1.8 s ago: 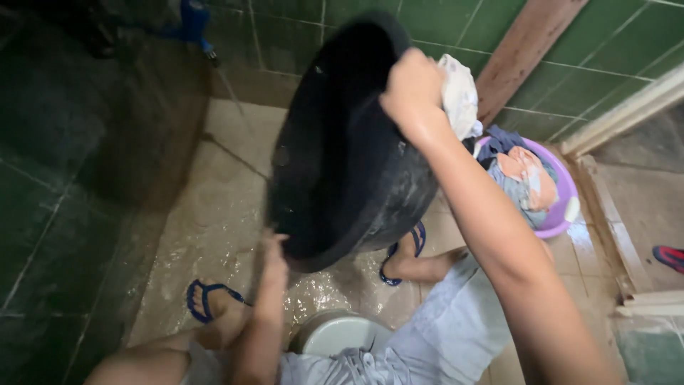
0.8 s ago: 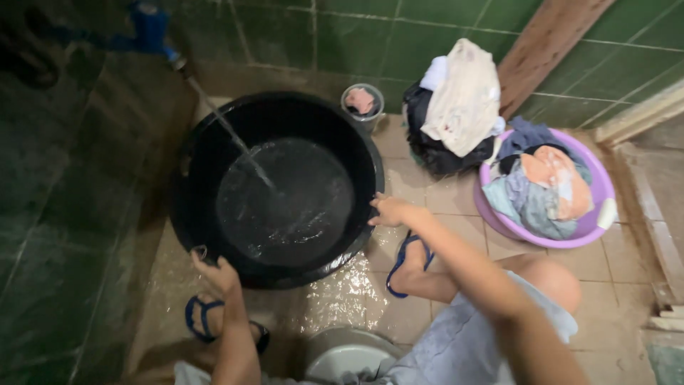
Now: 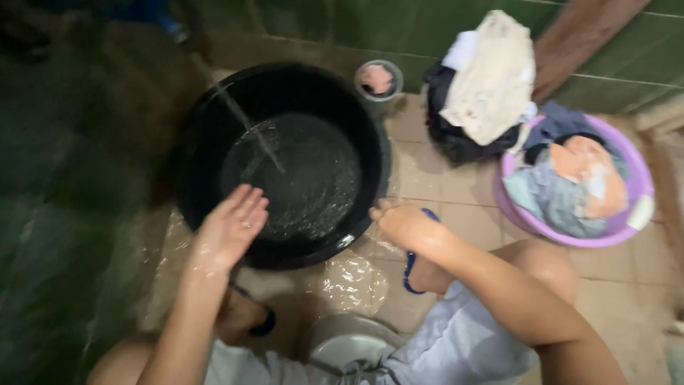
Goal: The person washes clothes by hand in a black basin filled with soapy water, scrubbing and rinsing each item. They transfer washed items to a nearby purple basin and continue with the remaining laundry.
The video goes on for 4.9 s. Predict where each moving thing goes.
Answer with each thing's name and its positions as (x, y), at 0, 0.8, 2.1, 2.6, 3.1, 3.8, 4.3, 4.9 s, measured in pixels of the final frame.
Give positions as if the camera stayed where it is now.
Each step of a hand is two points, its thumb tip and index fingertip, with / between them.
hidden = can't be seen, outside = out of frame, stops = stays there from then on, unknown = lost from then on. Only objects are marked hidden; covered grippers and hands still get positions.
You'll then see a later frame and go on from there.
purple basin with white handles: (575, 180) (575, 180) (568, 178) (529, 199) (465, 234) stops
peach and pale gray-blue clothes bundle: (569, 186) (569, 186) (569, 186) (569, 186) (569, 186) (459, 237) (423, 234) (275, 192)
left hand: (236, 197)/(248, 187) (271, 191)/(276, 185) (301, 268)/(296, 250) (342, 246)/(340, 223) (337, 252)/(335, 228) (440, 244)/(403, 215) (395, 222)/(394, 211) (250, 193)/(206, 185)
right hand: (381, 233)/(370, 207) (380, 239)/(368, 212) (500, 201)/(511, 192) (470, 223)/(472, 218) (400, 244)/(400, 238) (459, 245)/(475, 224) (485, 225)/(480, 215) (462, 230)/(499, 215)

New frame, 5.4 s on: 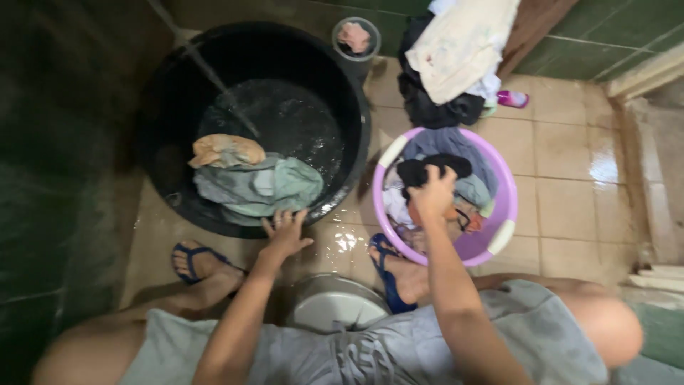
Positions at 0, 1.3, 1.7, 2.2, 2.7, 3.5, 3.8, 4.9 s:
black and rust-orange clothes bundle: (433, 182) (311, 139) stops
white patterned and green clothes bundle: (438, 198) (431, 197) (396, 148) (245, 105) stops
dark blue-gray garment: (447, 148) (447, 148) (447, 148) (447, 148) (447, 148) (447, 148) (450, 150) (353, 51)
right hand: (412, 191)/(431, 167) (403, 195)/(419, 184) (412, 144)/(424, 135) (275, 187)/(279, 170) (395, 197)/(410, 176) (431, 159)/(478, 141) (430, 169)/(476, 143) (401, 58)/(395, 45)

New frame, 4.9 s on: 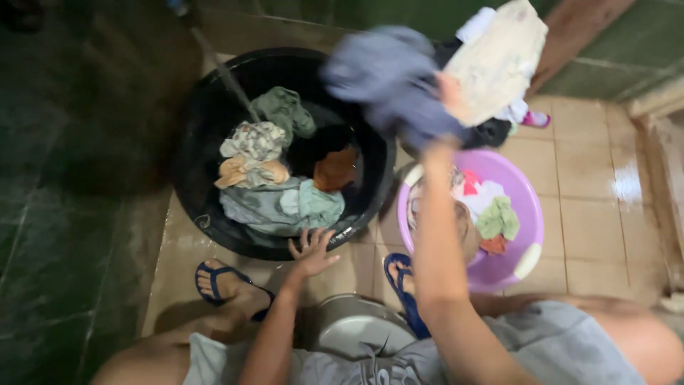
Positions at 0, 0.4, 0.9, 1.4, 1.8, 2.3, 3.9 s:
dark blue-gray garment: (390, 83) (316, 103) stops
tan-brown garment: (462, 230) (462, 230) (451, 234) (344, 133) (258, 114) stops
cream patterned, pink and turquoise clothes bundle: (433, 192) (433, 192) (433, 192) (433, 192) (433, 192) (446, 207) (262, 167)
right hand: (436, 91)/(430, 78) (356, 161)/(370, 144) (443, 241)/(477, 238) (354, 127)/(352, 124) (330, 201)/(328, 195) (416, 222)/(460, 215) (271, 212)/(276, 202)

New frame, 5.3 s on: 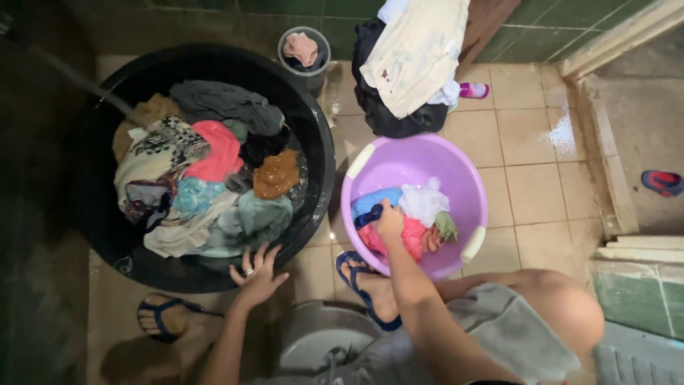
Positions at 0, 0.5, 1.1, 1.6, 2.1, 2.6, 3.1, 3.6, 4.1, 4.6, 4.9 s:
purple basin with white handles: (414, 206) (414, 206) (414, 206) (414, 206) (414, 206) (414, 206) (414, 206) (417, 210) (494, 206) (527, 203) (516, 200)
blue, navy and coral clothes bundle: (387, 222) (393, 199) (253, 113) (247, 134) stops
white, green and orange clothes bundle: (432, 212) (432, 212) (432, 212) (416, 214) (386, 223) (341, 148) (280, 148) (286, 151) stops
right hand: (373, 222)/(382, 200) (398, 196)/(417, 181) (274, 116)/(289, 81) (386, 215)/(420, 203) (382, 236)/(389, 234) (367, 157)/(360, 141) (331, 172)/(347, 147) (463, 229)/(489, 235) (547, 192)/(570, 194) (547, 195)/(570, 191) (538, 185)/(567, 191)

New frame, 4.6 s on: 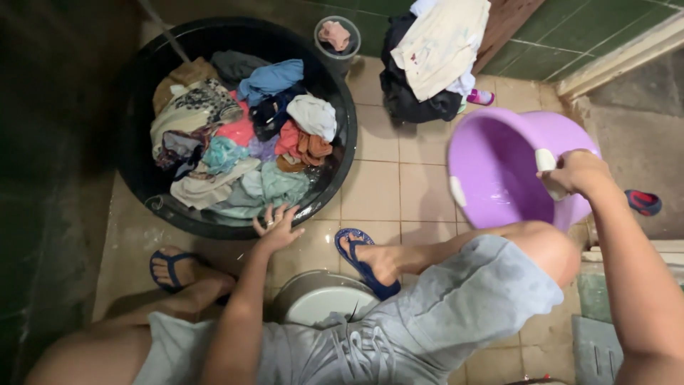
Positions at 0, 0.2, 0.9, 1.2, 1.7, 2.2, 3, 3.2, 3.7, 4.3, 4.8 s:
purple basin with white handles: (520, 173) (511, 171) (553, 138) outside (180, 31) outside (179, 57) (159, 71) (157, 87) (132, 66) (126, 71)
left hand: (303, 232)/(296, 207) (305, 232)/(298, 208) (302, 224)/(294, 198) (264, 182)/(255, 171) (111, 41)/(118, 36) outside (98, 109)/(96, 112) (114, 144)/(97, 140) (134, 160)/(124, 150) (112, 148)/(100, 144) (108, 150)/(103, 140)
right hand: (539, 176)/(560, 175) (532, 167)/(557, 176) (516, 108)/(537, 89) outside (258, 17)/(263, 7) (253, 8)/outside (269, 28)/(268, 23) (266, 44)/(264, 35) (223, 10)/outside (144, 9)/(127, 1) (150, 58)/(147, 62)

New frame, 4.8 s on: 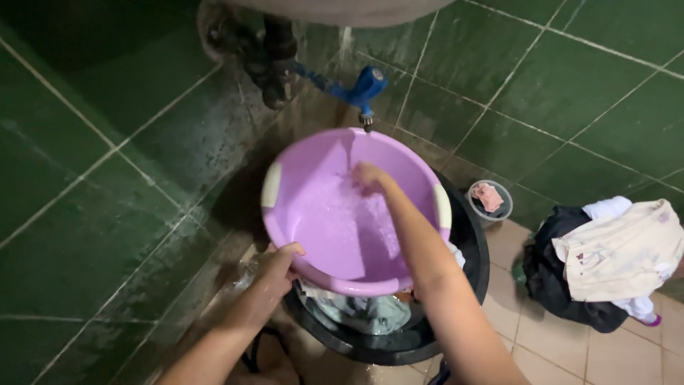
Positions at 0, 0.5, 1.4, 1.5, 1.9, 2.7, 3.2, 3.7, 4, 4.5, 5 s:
purple basin with white handles: (355, 212) (358, 208) (385, 207) (400, 198) (395, 198) (467, 302) (362, 381) (438, 348) (502, 307) (522, 306) outside
left hand: (300, 248)/(298, 234) (304, 246)/(302, 235) (323, 242)/(320, 225) (334, 236)/(325, 217) (328, 242)/(324, 226) outside/(283, 374) (302, 368)/(289, 365) (324, 317)/(313, 315) (391, 281)/(377, 268) (472, 308)/(474, 271) (449, 282)/(454, 270)
right hand: (351, 175)/(346, 175) (432, 223)/(447, 217) (467, 231)/(473, 212) (481, 223)/(488, 203) (481, 228)/(489, 203) (542, 325)/(562, 267) outside/(423, 329) (486, 384)/(511, 316) (497, 372)/(515, 327) outside/(503, 367) outside

